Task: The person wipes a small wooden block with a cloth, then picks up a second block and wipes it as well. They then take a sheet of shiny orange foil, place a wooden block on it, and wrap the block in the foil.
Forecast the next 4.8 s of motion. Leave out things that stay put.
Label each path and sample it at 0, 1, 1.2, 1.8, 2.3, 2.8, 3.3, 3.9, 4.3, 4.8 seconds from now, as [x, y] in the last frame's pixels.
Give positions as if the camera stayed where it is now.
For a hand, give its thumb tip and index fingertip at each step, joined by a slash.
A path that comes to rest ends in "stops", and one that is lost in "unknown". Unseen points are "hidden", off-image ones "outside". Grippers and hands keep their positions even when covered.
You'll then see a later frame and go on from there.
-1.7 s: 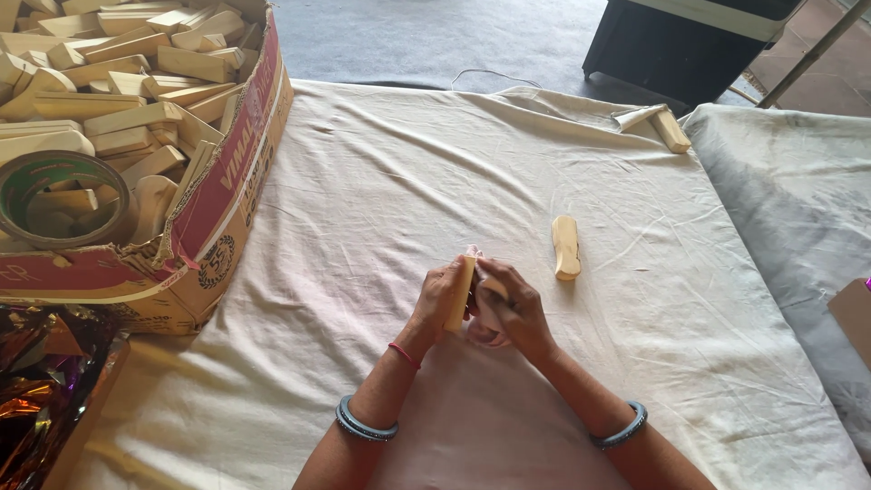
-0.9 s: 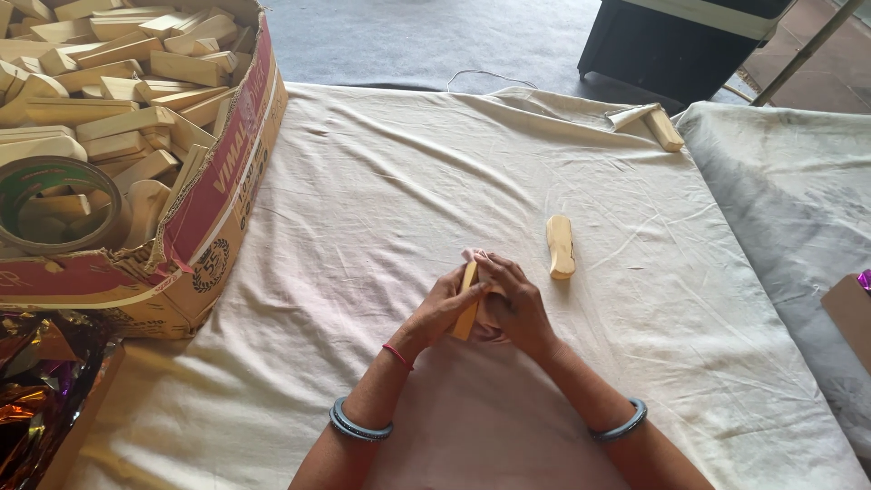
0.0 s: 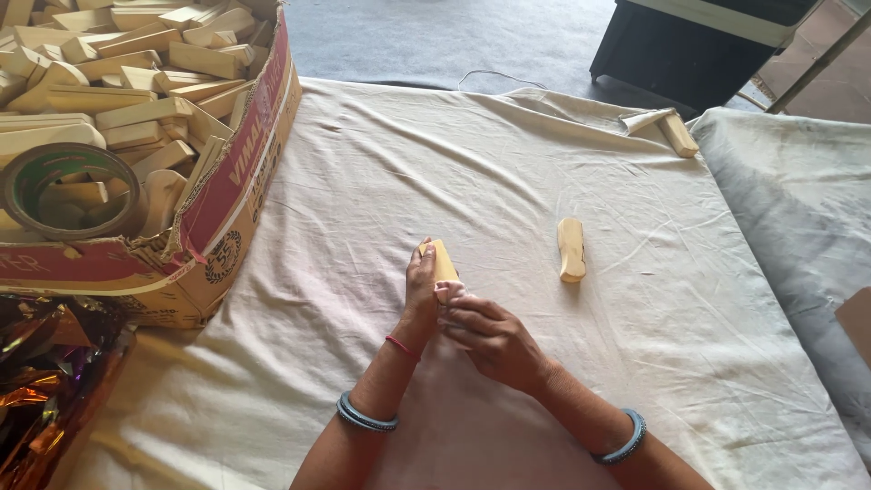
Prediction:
grooved rectangular wooden block: [441, 269] [460, 293] [466, 268] [467, 286] [442, 268] [474, 294] [471, 288] [436, 270] [440, 272] [454, 263]
pale pink wiping cloth: [453, 308] [479, 315] [463, 298] [488, 317] [456, 297] [497, 323] [486, 323] [462, 343] stops
left hand: [425, 246]/[431, 237] [450, 248]/[482, 246] [439, 245]/[471, 248] [468, 261]/[486, 274] [426, 242]/[463, 254] [480, 260]/[491, 290] [482, 266]/[489, 279] [415, 245]/[433, 250] [419, 247]/[434, 251] [434, 249]/[454, 250]
right hand: [458, 337]/[441, 321] [476, 309]/[463, 281] [462, 320]/[448, 292] [494, 292]/[482, 258] [465, 330]/[438, 304] [500, 282]/[489, 256] [492, 283]/[493, 253] [463, 329]/[451, 299] [455, 343]/[438, 318] [462, 326]/[445, 295]

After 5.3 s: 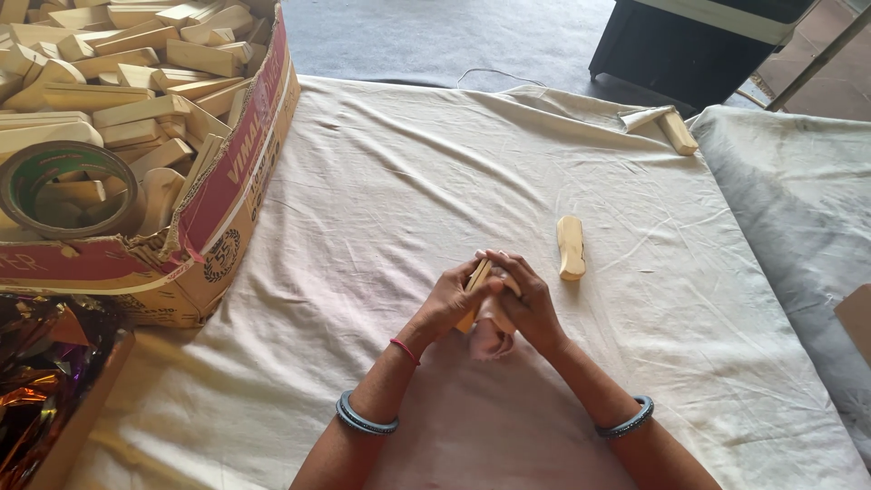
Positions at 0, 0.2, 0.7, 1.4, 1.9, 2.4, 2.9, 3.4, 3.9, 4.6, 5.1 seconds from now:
grooved rectangular wooden block: [474, 293] [474, 290] [442, 271] [447, 264] [468, 298] [460, 272] [436, 267] [432, 267] [437, 268] [463, 279] [469, 279]
pale pink wiping cloth: [493, 324] [495, 320] [465, 360] [466, 362] [481, 337] [474, 341] [462, 369] [471, 341] [478, 328] [498, 299] [492, 312]
left hand: [491, 271]/[491, 255] [502, 288]/[499, 267] [432, 240]/[454, 248] [421, 237]/[458, 249] [471, 258]/[491, 264] [452, 250]/[476, 256] [414, 239]/[438, 242] [412, 246]/[434, 251] [418, 243]/[445, 249] [448, 252]/[473, 261] [460, 260]/[488, 261]
right hand: [498, 285]/[487, 253] [496, 282]/[492, 250] [461, 321]/[458, 277] [456, 327]/[436, 301] [483, 294]/[472, 265] [477, 298]/[480, 262] [459, 334]/[439, 309] [472, 311]/[463, 290] [490, 292]/[481, 278] [484, 306]/[499, 269] [480, 316]/[475, 289]

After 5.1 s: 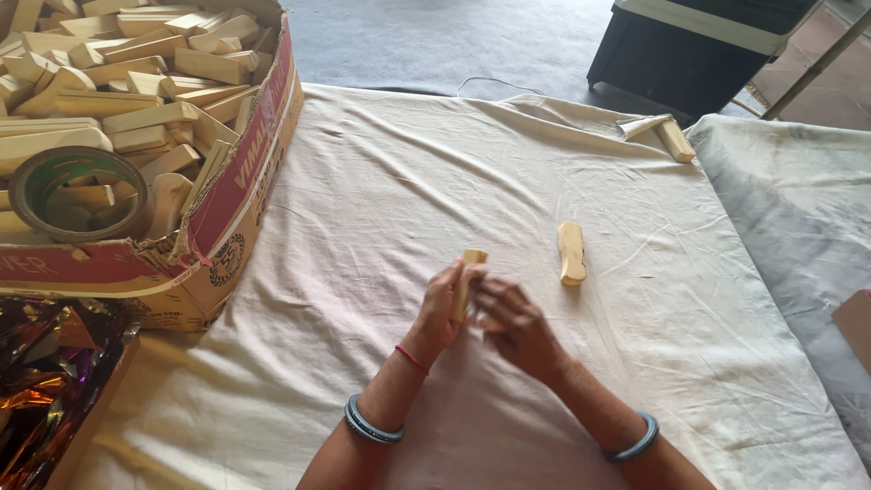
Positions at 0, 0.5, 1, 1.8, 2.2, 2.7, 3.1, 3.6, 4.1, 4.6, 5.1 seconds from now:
grooved rectangular wooden block: [467, 283] [465, 283] [469, 290] [473, 296] [455, 269] [464, 271] [476, 310] [472, 293] [473, 302] [462, 267] [471, 287]
pale pink wiping cloth: [489, 314] [487, 315] [490, 313] [494, 303] [460, 314] [463, 310] [510, 299] [514, 293] [496, 302] [464, 313] [495, 306]
left hand: [458, 264]/[485, 265] [453, 260]/[482, 263] [465, 265]/[487, 268] [478, 263]/[493, 280] [435, 249]/[455, 273] [452, 254]/[466, 277] [497, 288]/[506, 294] [474, 265]/[487, 272] [473, 260]/[493, 278] [440, 253]/[461, 276] [476, 263]/[490, 269]
right hand: [478, 318]/[472, 292] [477, 317]/[469, 292] [482, 315]/[474, 289] [482, 310]/[490, 267] [464, 347]/[451, 307] [463, 339]/[454, 304] [503, 304]/[503, 262] [507, 294]/[510, 270] [483, 311]/[485, 266] [467, 336]/[455, 295] [490, 308]/[491, 270]

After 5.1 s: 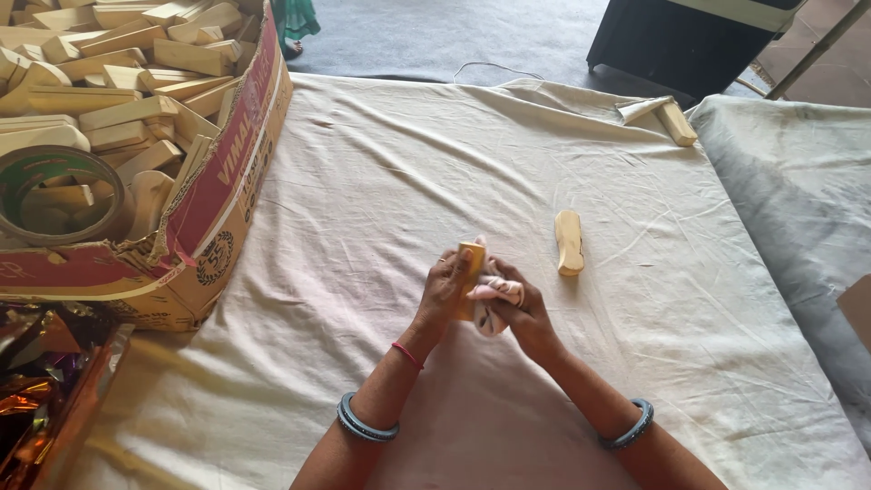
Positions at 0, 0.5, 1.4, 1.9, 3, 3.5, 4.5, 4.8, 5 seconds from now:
grooved rectangular wooden block: [468, 279] [452, 255] [473, 292] [459, 269] [470, 292] [446, 265] [470, 296] [475, 290] [451, 269]
pale pink wiping cloth: [493, 298] [460, 321] [492, 290] [473, 313] [495, 291] [469, 319] [492, 302] [498, 294] [474, 317]
left hand: [473, 254]/[488, 260] [436, 241]/[453, 234] [470, 259]/[498, 269] [448, 250]/[477, 255] [467, 256]/[485, 288] [448, 248]/[464, 257] [467, 256]/[486, 251] [483, 266]/[484, 246] [446, 247]/[452, 233]
right hand: [488, 300]/[489, 262] [461, 334]/[453, 285] [487, 291]/[485, 251] [467, 322]/[468, 273] [488, 292]/[486, 269] [461, 325]/[453, 294] [479, 307]/[475, 285] [490, 294]/[493, 255] [465, 319]/[464, 278]

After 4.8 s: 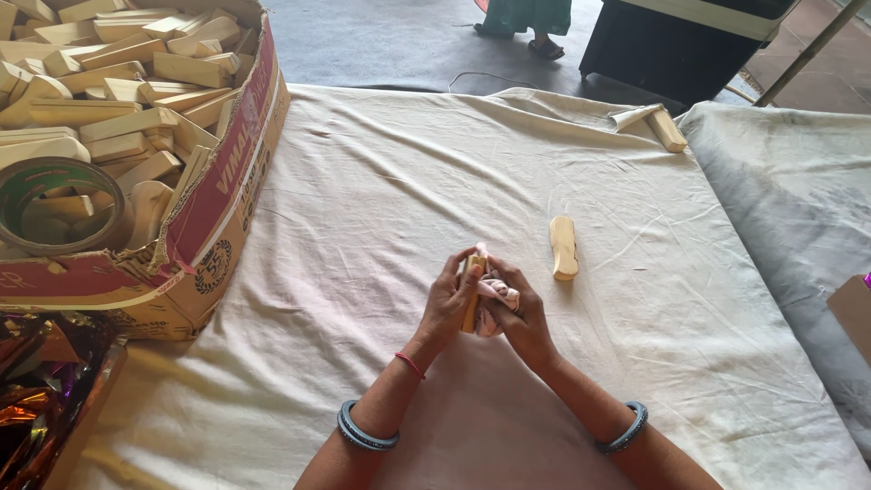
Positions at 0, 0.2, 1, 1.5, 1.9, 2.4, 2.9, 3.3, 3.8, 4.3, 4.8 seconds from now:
grooved rectangular wooden block: [471, 294] [448, 274] [449, 277] [449, 274] [456, 273] [470, 281] [484, 272] [431, 272] [467, 292] [459, 270] [472, 304]
pale pink wiping cloth: [494, 298] [471, 321] [470, 327] [469, 320] [469, 319] [484, 305] [498, 299] [464, 333] [477, 311] [462, 321] [497, 303]
left hand: [479, 270]/[479, 251] [442, 252]/[448, 238] [437, 254]/[443, 241] [438, 256]/[441, 241] [439, 254]/[450, 238] [457, 261]/[470, 244] [472, 264]/[489, 270] [422, 244]/[444, 239] [458, 259]/[479, 272] [432, 254]/[463, 246] [471, 272]/[488, 284]
right hand: [486, 298]/[488, 259] [461, 323]/[460, 282] [455, 328]/[458, 291] [464, 329]/[460, 294] [462, 328]/[457, 298] [473, 312]/[464, 292] [487, 302]/[499, 259] [455, 338]/[449, 306] [465, 322]/[458, 293] [457, 340]/[443, 319] [487, 302]/[484, 275]

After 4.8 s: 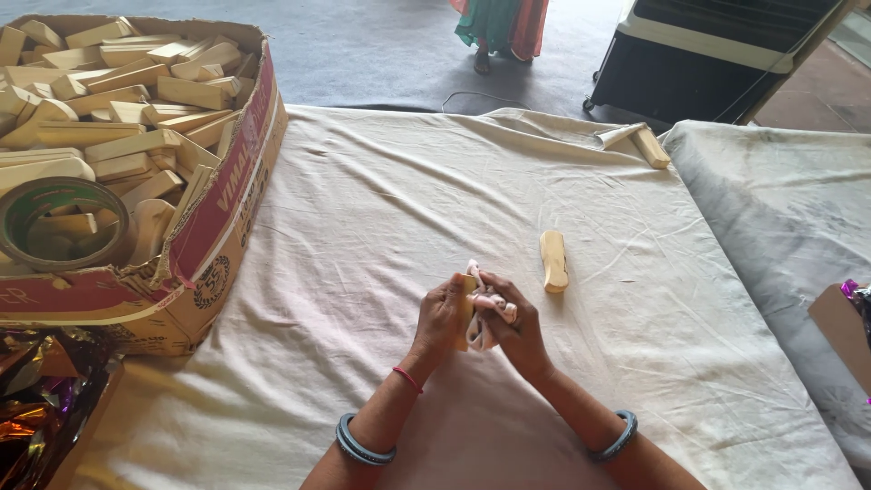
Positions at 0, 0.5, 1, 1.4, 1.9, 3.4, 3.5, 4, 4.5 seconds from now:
grooved rectangular wooden block: [464, 310] [442, 287] [456, 308] [431, 291] [432, 278] [425, 272] [421, 273] [431, 272] [431, 272]
pale pink wiping cloth: [489, 309] [454, 338] [482, 313] [453, 320] [442, 324] [661, 342] [644, 336] stops
left hand: [462, 278]/[480, 290] [424, 268]/[442, 257] [459, 289]/[461, 269] [410, 270]/[429, 260] [419, 269]/[434, 253] [432, 291]/[411, 260] [423, 296]/[404, 267] [442, 315]/[427, 278] outside
right hand: [479, 308]/[475, 281] [449, 350]/[438, 313] [468, 316]/[467, 290] [442, 342]/[433, 305] [439, 332]/[426, 312] [605, 332]/[626, 293] [594, 305]/[616, 282] [544, 277]/[547, 247] [542, 271]/[558, 244]

